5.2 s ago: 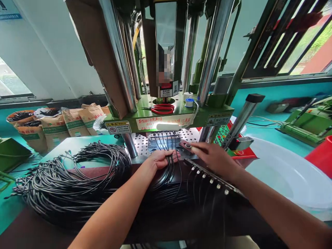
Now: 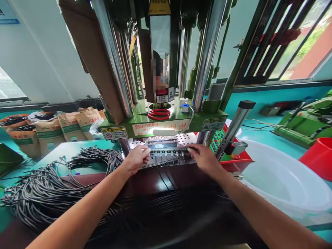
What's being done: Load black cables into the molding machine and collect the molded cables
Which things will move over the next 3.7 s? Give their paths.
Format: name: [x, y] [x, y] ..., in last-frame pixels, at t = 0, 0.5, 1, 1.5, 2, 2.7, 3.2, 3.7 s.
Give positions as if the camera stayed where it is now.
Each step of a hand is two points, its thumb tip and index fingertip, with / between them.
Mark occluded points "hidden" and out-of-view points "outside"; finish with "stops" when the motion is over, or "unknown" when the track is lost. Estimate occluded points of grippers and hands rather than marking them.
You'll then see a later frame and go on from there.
metal connector holder bar: [169, 150] [168, 145] [168, 140] [165, 141] hidden hidden hidden hidden
small bunch of black cables: [168, 174] [169, 170] [170, 167] [168, 167] [166, 169] [166, 170] [169, 168] [169, 169]

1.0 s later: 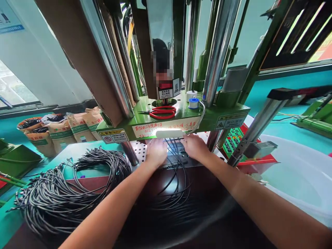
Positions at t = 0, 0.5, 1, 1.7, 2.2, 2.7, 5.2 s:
right hand: [183, 139]/[182, 137] [180, 144]/[178, 142] [168, 146]/[170, 144] [174, 146]/[173, 143] [176, 144]/[177, 142] [174, 145]/[176, 142] unknown

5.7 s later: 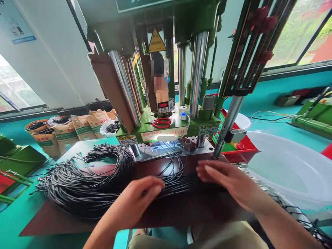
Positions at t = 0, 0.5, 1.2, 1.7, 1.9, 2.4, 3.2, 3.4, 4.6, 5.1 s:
small bunch of black cables: [174, 163] [176, 160] [160, 161] [165, 159] stops
small bunch of black cables: hidden hidden hidden hidden hidden [149, 184] [150, 186] [150, 184] [152, 182] [160, 172]
left hand: [158, 191]/[163, 192] [170, 163]/[170, 158] [156, 188]/[166, 177] [141, 189]/[146, 187] [140, 191]/[144, 190] [139, 204]/[141, 189] [139, 203]/[142, 193] [139, 205]/[140, 193] [145, 194]/[143, 192] [139, 184]/[138, 184]
right hand: [207, 171]/[199, 165] [181, 152]/[180, 153] [175, 158]/[171, 151] [163, 184]/[160, 181] [161, 186]/[159, 183] [158, 184]/[159, 183] [159, 192]/[159, 190] [158, 190]/[157, 188] [161, 186]/[160, 183] [183, 180]/[180, 169]

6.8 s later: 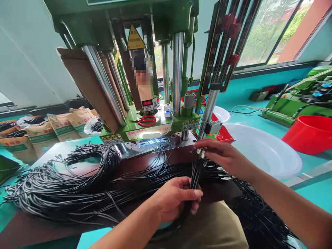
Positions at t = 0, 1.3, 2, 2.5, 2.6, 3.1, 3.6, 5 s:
small bunch of black cables: [196, 176] [188, 176] [191, 179] [192, 177] [192, 177] [180, 184] [179, 184] [170, 189]
left hand: [204, 195]/[199, 191] [186, 191]/[183, 193] [164, 172]/[162, 175] [163, 172]/[164, 176] [166, 174]/[166, 178] [188, 197]/[188, 198] [193, 190]/[190, 184] [184, 180]/[182, 184]
right hand: [205, 152]/[195, 147] [192, 165]/[188, 158] [186, 173]/[186, 168] [190, 170]/[188, 167] [188, 170]/[187, 165] [175, 168]/[173, 163] [174, 166]/[173, 163] [208, 174]/[199, 166]

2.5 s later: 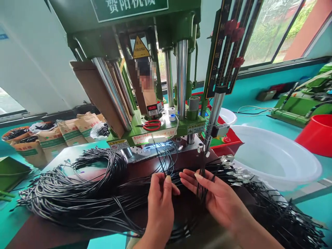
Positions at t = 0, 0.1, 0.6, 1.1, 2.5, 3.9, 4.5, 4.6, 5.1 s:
metal connector holder bar: hidden hidden hidden hidden [211, 173] [202, 172] [201, 178] [201, 178] [197, 179]
small bunch of black cables: [201, 183] [201, 183] [189, 190] [187, 190] [179, 194] [184, 196] [188, 198] stops
left hand: [171, 177]/[171, 182] [174, 179]/[174, 183] [199, 204]/[198, 205] [203, 197]/[199, 190] [193, 186]/[190, 190] [191, 181]/[192, 184] [203, 190]/[200, 196] stops
right hand: [198, 175]/[197, 172] [196, 175]/[195, 170] [183, 173]/[181, 168] [182, 171]/[180, 167] [218, 179]/[208, 171] [211, 180]/[203, 173] [209, 181]/[200, 176] [209, 181]/[200, 176] [206, 186]/[198, 179]

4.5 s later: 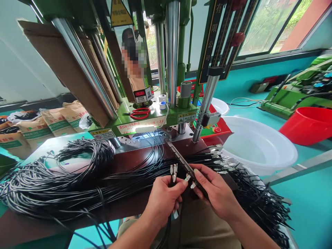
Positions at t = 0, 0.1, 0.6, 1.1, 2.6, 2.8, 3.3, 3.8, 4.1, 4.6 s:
small bunch of black cables: [173, 188] [173, 188] [174, 189] [170, 187] [174, 191] [176, 198] [176, 198] [176, 190] stops
left hand: [188, 180]/[185, 186] [188, 180]/[185, 187] [188, 181]/[184, 188] [179, 174]/[179, 174] [180, 174]/[178, 178] [184, 176]/[180, 179] [184, 175]/[180, 179] [169, 162]/[171, 164] [169, 162]/[170, 164] [176, 165]/[176, 174]
right hand: [195, 171]/[187, 166] [194, 171]/[186, 166] [191, 176]/[185, 169] [200, 172]/[191, 167] [200, 175]/[192, 169] [198, 176]/[190, 171] [197, 177]/[188, 171] [200, 174]/[192, 168] stops

